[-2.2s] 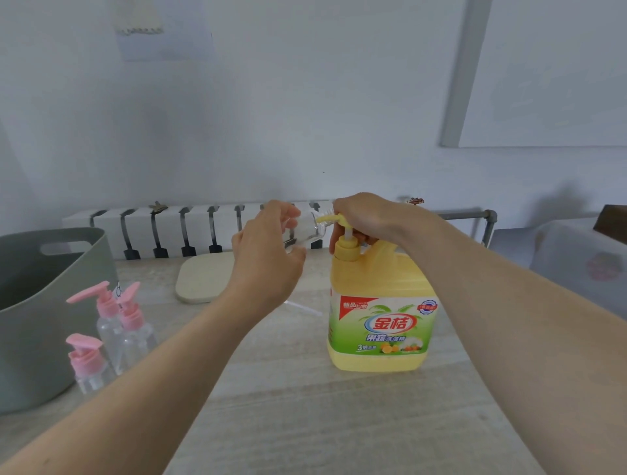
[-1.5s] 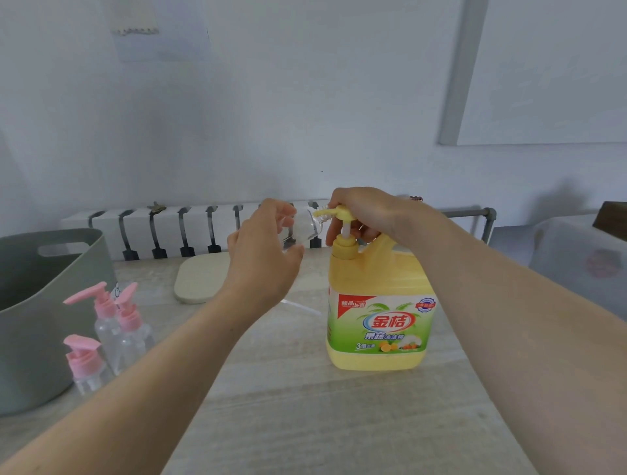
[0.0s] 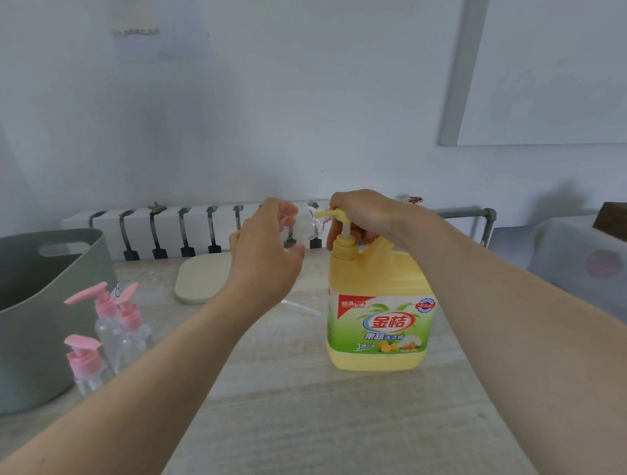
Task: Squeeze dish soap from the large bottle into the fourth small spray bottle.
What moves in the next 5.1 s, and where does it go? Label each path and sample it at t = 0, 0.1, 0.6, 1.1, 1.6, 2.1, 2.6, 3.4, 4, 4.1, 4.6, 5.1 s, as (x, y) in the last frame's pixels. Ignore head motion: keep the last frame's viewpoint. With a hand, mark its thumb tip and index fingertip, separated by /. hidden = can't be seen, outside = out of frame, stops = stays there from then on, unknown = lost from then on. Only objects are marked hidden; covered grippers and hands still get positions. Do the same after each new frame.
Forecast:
left hand: (299, 241)/(292, 207) (299, 241)/(292, 207) (298, 241)/(290, 207) (298, 241)/(292, 207) (295, 243)/(288, 209) (297, 241)/(290, 208) (300, 244)/(293, 211) (294, 242)/(287, 209) (302, 243)/(293, 211) (302, 244)/(293, 211) (306, 241)/(296, 212) (305, 245)/(282, 217)
right hand: (335, 204)/(328, 234) (341, 207)/(330, 232) (330, 201)/(326, 236) (337, 206)/(334, 235) (328, 200)/(328, 240) (327, 201)/(332, 233) (340, 209)/(345, 223) (330, 198)/(342, 231) (331, 201)/(339, 229) (329, 197)/(337, 225) (323, 192)/(341, 235) (322, 193)/(336, 226)

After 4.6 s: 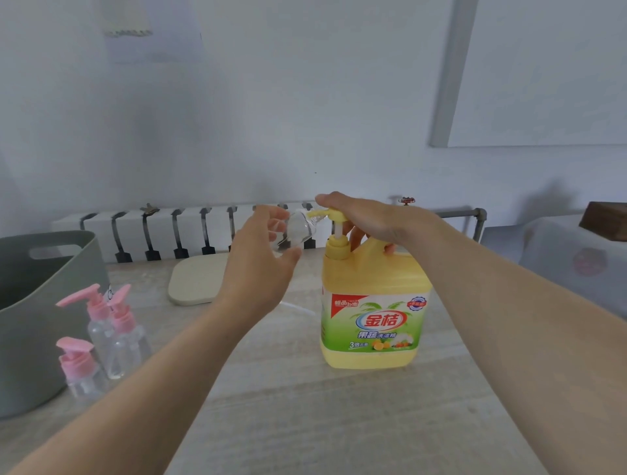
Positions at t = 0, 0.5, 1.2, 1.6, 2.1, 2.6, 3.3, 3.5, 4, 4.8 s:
small clear plastic bottle: (290, 231) (288, 232) (284, 235) (281, 236) (278, 238) (279, 237) stops
left hand: (299, 241)/(289, 212) (299, 245)/(275, 218) (294, 246)/(278, 214) (288, 239)/(263, 223) (289, 250)/(269, 226) (289, 251)/(272, 221) stops

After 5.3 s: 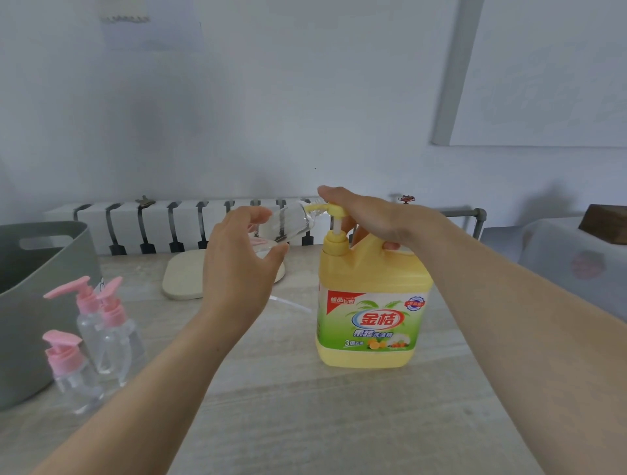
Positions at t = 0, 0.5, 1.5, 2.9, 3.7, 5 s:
left hand: (283, 240)/(269, 212) (282, 243)/(269, 213) (282, 241)/(270, 212) (286, 247)/(282, 207) (284, 243)/(280, 202) (280, 242)/(278, 202)
right hand: (320, 188)/(335, 235) (321, 193)/(332, 233) (322, 193)/(334, 234) (323, 198)/(333, 234) (326, 173)/(319, 225) (329, 189)/(343, 200)

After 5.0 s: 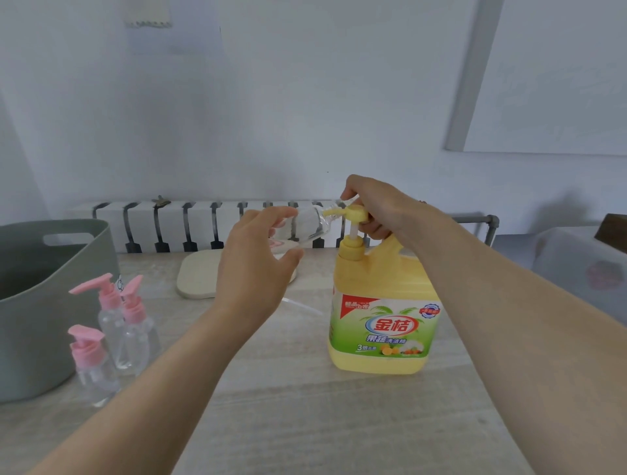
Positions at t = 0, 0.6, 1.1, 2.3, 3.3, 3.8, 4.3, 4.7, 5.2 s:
right hand: (346, 194)/(361, 205) (343, 210)/(357, 214) (341, 211)/(355, 218) (337, 211)/(352, 223) (344, 214)/(356, 218) (340, 212)/(353, 222) (339, 192)/(359, 206) (342, 212)/(354, 219) (339, 210)/(351, 220)

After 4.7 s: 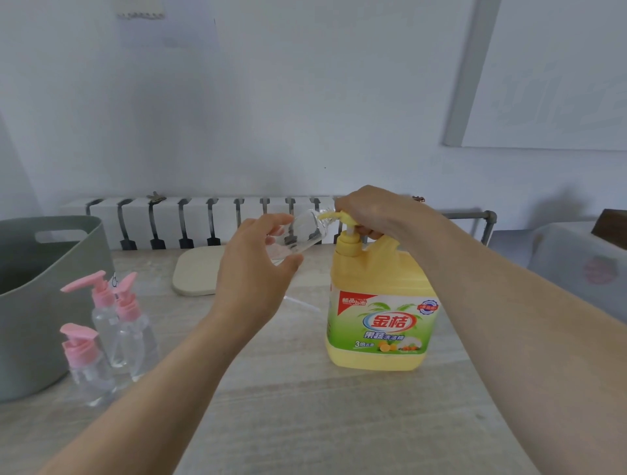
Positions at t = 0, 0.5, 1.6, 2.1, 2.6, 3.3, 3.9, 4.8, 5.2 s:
right hand: (340, 208)/(351, 214) (337, 206)/(348, 215) (354, 220)/(349, 227) (359, 219)/(352, 217) (343, 216)/(341, 221) (338, 161)/(331, 199) (326, 191)/(328, 212) (349, 217)/(344, 226) (350, 222)/(348, 227)

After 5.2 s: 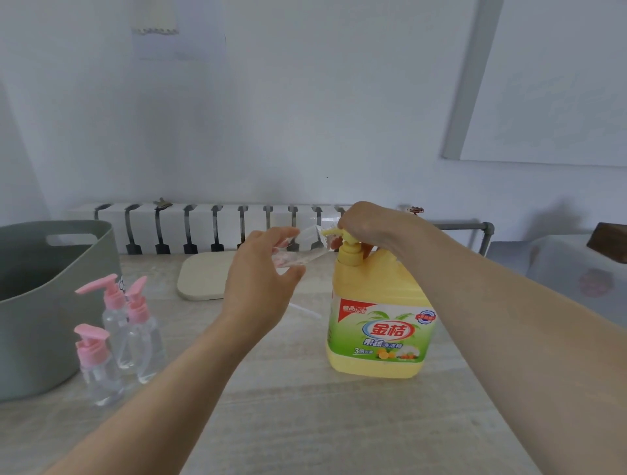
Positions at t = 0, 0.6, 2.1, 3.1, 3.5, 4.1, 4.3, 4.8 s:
yellow pump head of the dish soap bottle: (346, 234) (351, 222) (346, 233) (351, 218) (350, 219) (347, 223) (347, 226) (346, 235)
right hand: (352, 231)/(350, 236) (340, 183)/(335, 212) (352, 229)/(349, 233) (339, 199)/(334, 227) (336, 204)/(333, 222) (351, 227)/(344, 240) (359, 240)/(346, 241) (354, 234)/(349, 249)

